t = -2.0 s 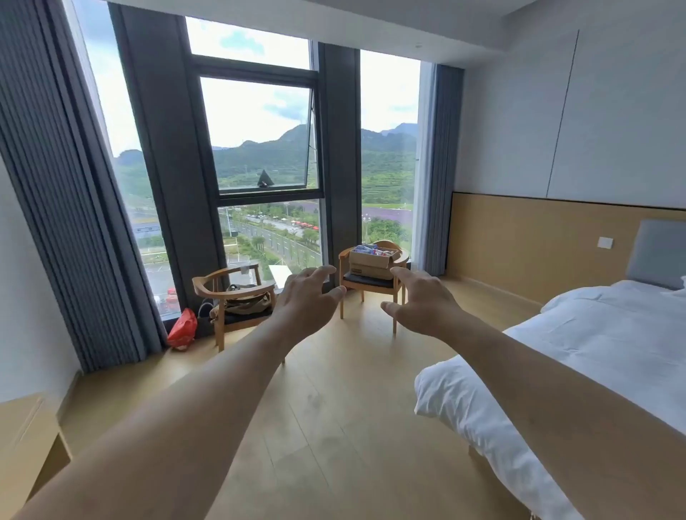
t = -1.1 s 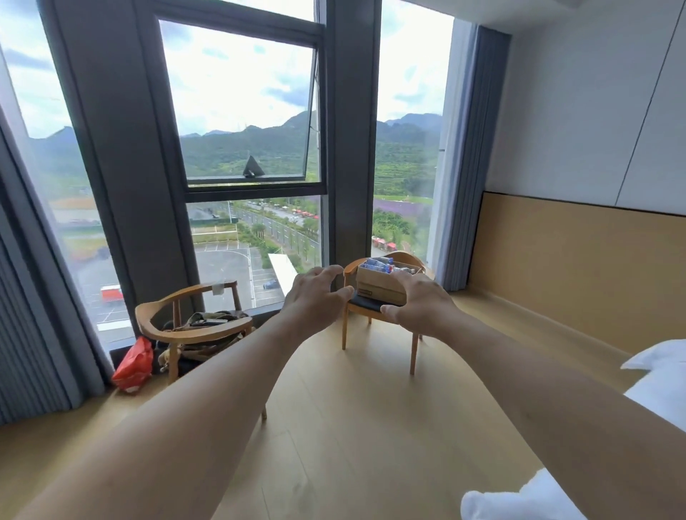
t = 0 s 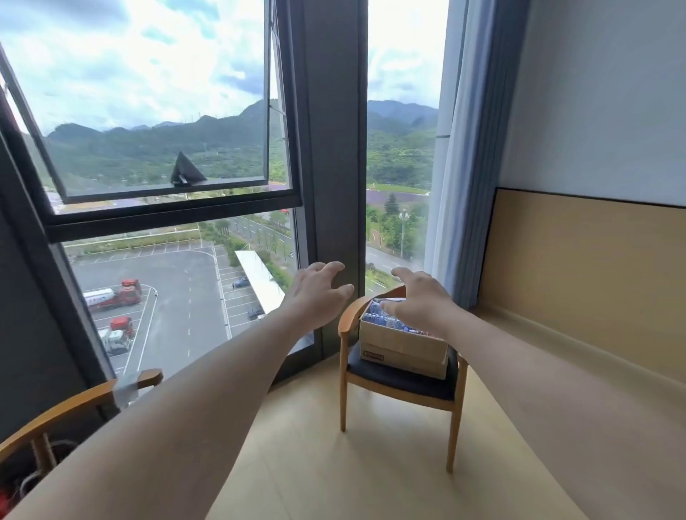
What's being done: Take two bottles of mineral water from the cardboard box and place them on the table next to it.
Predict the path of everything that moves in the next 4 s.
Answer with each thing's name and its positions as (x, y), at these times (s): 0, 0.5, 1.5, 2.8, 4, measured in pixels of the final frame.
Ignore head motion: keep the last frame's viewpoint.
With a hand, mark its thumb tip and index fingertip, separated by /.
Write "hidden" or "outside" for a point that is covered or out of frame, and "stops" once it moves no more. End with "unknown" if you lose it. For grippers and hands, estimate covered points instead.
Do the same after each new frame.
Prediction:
clear water bottle with blue cap: hidden (391, 301) (391, 301) (394, 302) (388, 247)
clear water bottle with blue cap: hidden (386, 311) (386, 311) (386, 310) (398, 257)
left hand: (352, 284)/(342, 263) (354, 250)/(352, 239) (388, 266)/(388, 264) (386, 307)/(389, 301) (397, 247)/(389, 251)
right hand: (381, 302)/(391, 269) (374, 264)/(384, 247) (395, 280)/(403, 276) (386, 315)/(391, 312) (401, 259)/(408, 257)

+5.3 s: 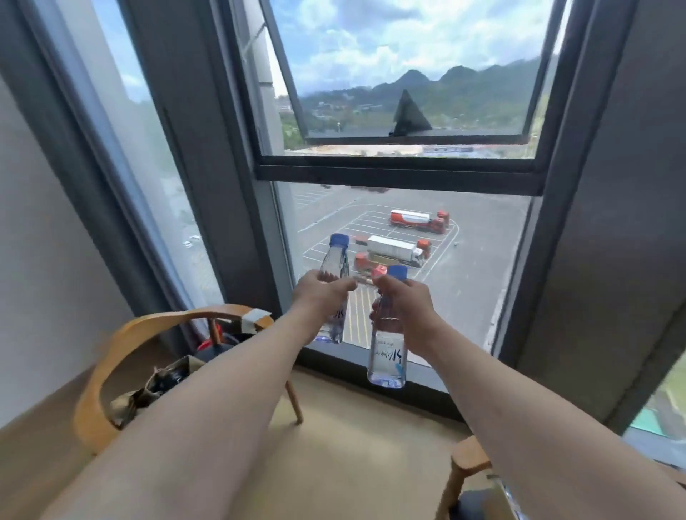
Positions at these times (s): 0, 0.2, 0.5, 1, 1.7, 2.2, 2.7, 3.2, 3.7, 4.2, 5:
clear water bottle with blue cap: (333, 289) (203, 308) outside outside hidden hidden hidden hidden hidden outside outside
clear water bottle with blue cap: (389, 328) (276, 339) (44, 409) outside outside hidden hidden hidden outside outside outside
left hand: (354, 280)/(339, 282) (225, 295)/(216, 297) outside outside unknown
right hand: (375, 283)/(376, 289) (249, 298)/(255, 302) outside outside unknown

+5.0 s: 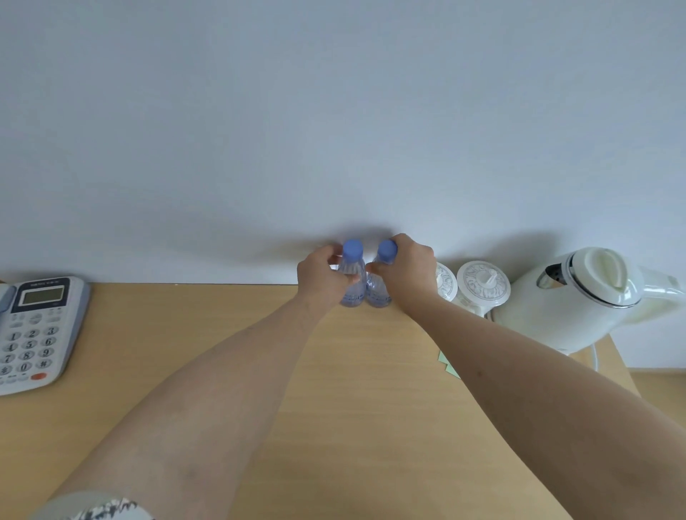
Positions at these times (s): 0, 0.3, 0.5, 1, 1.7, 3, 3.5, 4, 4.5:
left hand: (355, 275)/(344, 252) (361, 271)/(346, 249) (362, 255)/(353, 226) (519, 248)/(516, 213) unknown
right hand: (369, 263)/(388, 250) (369, 267)/(389, 251) (385, 255)/(401, 229) (531, 279)/(569, 233) unknown

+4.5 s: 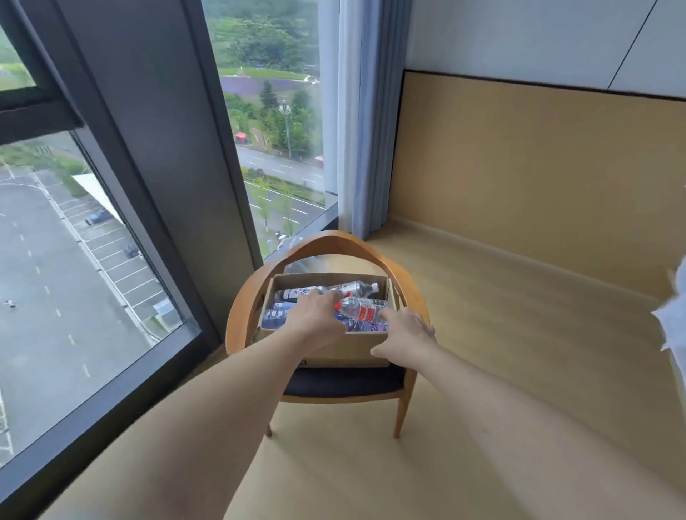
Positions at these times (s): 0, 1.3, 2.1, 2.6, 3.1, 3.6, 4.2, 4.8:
water bottle with red cap and red label: (362, 310) (370, 313) (348, 307) (307, 257) (251, 206) (154, 264) hidden hidden
water bottle with red cap and red label: hidden (363, 304) (366, 310) (354, 259) (296, 209) (201, 241) outside hidden
left hand: (338, 324)/(338, 297) (365, 316)/(362, 307) (341, 308)/(337, 316) (320, 266)/(302, 267) (269, 198)/(254, 208) (162, 235)/(154, 258) unknown
right hand: (367, 348)/(376, 313) (367, 305)/(368, 303) (360, 315)/(371, 313) (340, 260)/(355, 261) (281, 212)/(294, 207) (186, 255)/(187, 244) outside unknown

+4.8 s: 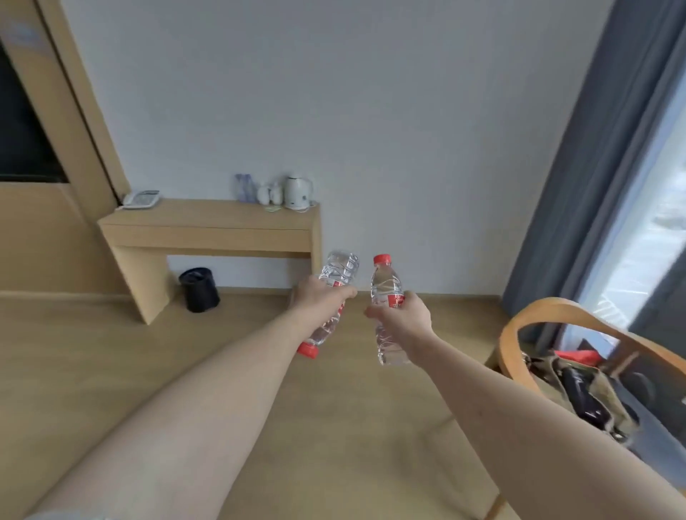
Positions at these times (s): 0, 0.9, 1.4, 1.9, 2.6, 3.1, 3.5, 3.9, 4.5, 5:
water bottle with red cap and red label: (328, 302) (215, 240) (182, 211) (175, 207) (190, 199) (203, 194) (215, 201) (226, 201) stops
water bottle with red cap and red label: (389, 310) (253, 224) (212, 197) (202, 192) (207, 179) (214, 182) (222, 188) (229, 189) stops
left hand: (356, 288)/(335, 298) (229, 212)/(220, 221) (187, 184)/(179, 192) (179, 182)/(173, 189) (186, 186)/(183, 183) (193, 176)/(193, 177) (207, 181)/(207, 179) (215, 183)/(217, 179) (221, 182)/(222, 178) (220, 175)/(223, 170)
right hand: (363, 310)/(382, 304) (238, 221)/(249, 218) (195, 193)/(207, 192) (187, 188)/(198, 187) (195, 168)/(202, 172) (205, 174)/(215, 173) (218, 179)/(223, 179) (223, 181)/(229, 180) (226, 181)/(229, 176) (228, 174)/(233, 172)

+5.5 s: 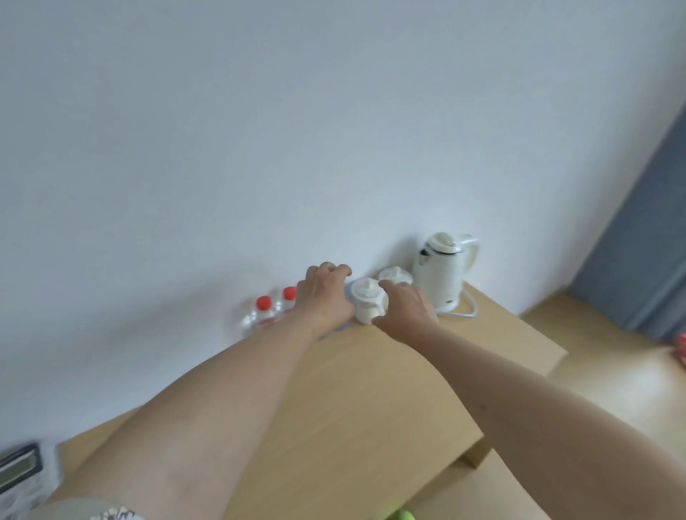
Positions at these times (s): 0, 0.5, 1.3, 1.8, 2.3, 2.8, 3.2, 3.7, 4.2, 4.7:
left hand: (345, 301)/(347, 273) (656, 363)/(652, 317) unknown
right hand: (377, 316)/(380, 286) (678, 398)/outside unknown

